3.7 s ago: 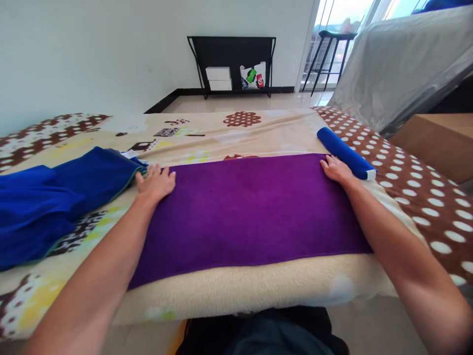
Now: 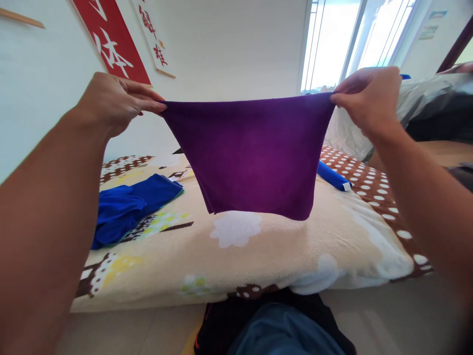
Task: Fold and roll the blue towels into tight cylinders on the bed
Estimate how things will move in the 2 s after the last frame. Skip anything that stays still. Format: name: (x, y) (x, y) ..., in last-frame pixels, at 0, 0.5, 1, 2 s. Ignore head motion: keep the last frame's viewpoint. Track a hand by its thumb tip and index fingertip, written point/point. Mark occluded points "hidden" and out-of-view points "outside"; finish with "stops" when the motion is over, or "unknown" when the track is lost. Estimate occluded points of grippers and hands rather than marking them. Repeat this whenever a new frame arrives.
purple towel: (251, 156) (249, 139) (241, 207) (259, 214)
right hand: (328, 94)/(337, 90) (382, 63)/(360, 63) (333, 103)/(333, 100) (328, 239)/(323, 237)

